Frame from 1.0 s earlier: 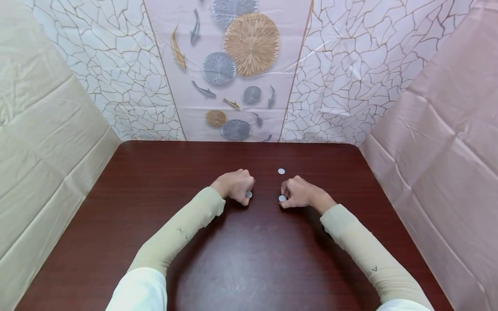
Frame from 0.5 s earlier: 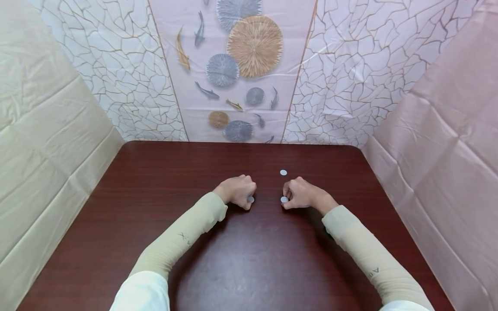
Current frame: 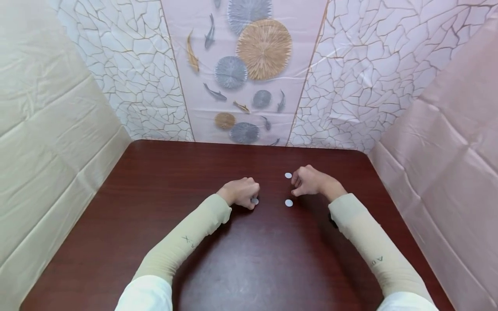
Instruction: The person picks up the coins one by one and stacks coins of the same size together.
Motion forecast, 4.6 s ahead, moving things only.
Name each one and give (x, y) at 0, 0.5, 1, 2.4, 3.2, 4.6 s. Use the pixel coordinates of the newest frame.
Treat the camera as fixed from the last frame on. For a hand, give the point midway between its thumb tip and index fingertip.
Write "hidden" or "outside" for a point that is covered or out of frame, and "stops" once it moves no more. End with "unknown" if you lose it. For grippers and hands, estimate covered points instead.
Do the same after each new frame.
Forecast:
small silver coin: (288, 175) (288, 176) (287, 176) (285, 177) (281, 180) (258, 200)
right hand: (297, 189) (294, 177) (292, 177) (292, 178) (288, 181) (264, 202)

